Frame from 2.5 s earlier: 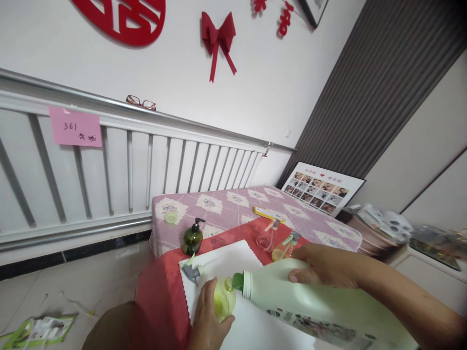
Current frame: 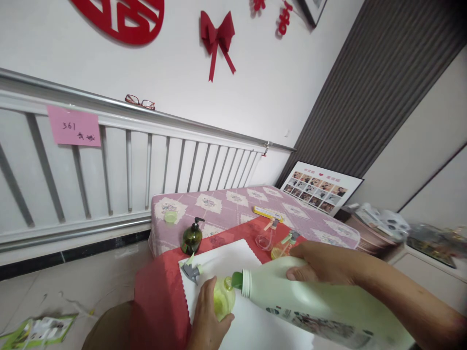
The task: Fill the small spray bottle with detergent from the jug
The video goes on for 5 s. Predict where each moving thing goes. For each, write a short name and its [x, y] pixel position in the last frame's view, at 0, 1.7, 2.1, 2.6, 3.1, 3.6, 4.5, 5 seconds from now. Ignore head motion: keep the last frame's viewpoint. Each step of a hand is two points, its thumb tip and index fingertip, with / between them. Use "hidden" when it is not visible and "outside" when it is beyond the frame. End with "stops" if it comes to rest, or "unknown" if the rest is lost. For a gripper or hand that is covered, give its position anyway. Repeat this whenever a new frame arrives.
right hand: [291, 274]/[298, 276] [292, 273]/[297, 274] [293, 275]/[297, 274] [292, 274]/[296, 273] [292, 274]/[296, 274] [290, 273]/[295, 274] [292, 272]/[296, 273] [298, 282]/[302, 285]

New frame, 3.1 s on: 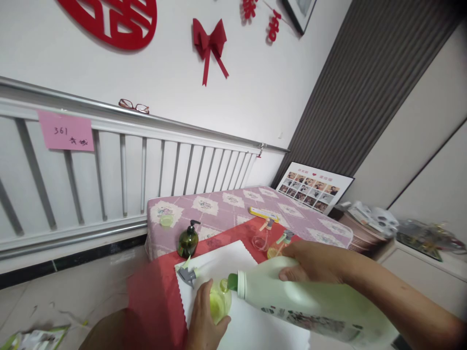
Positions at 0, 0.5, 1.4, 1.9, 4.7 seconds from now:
pale green detergent jug: [304, 300] [303, 299] [303, 299] [305, 307] [277, 269]
grey trigger spray head: [187, 275] [187, 275] [187, 275] [187, 275] [241, 239]
right hand: [284, 273]/[288, 273] [283, 273]/[288, 273] [284, 271]/[289, 272] [291, 281]/[294, 284] [236, 249]/[235, 239]

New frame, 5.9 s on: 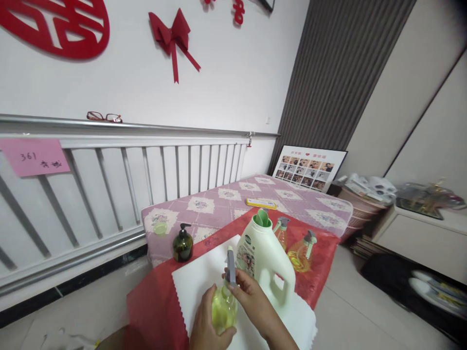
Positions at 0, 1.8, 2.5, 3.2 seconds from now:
grey trigger spray head: [231, 266] [229, 284] [222, 290] [221, 293]
right hand: [228, 281]/[223, 274] [221, 298]/[224, 293] [218, 302]/[227, 296] [220, 313]/[224, 291]

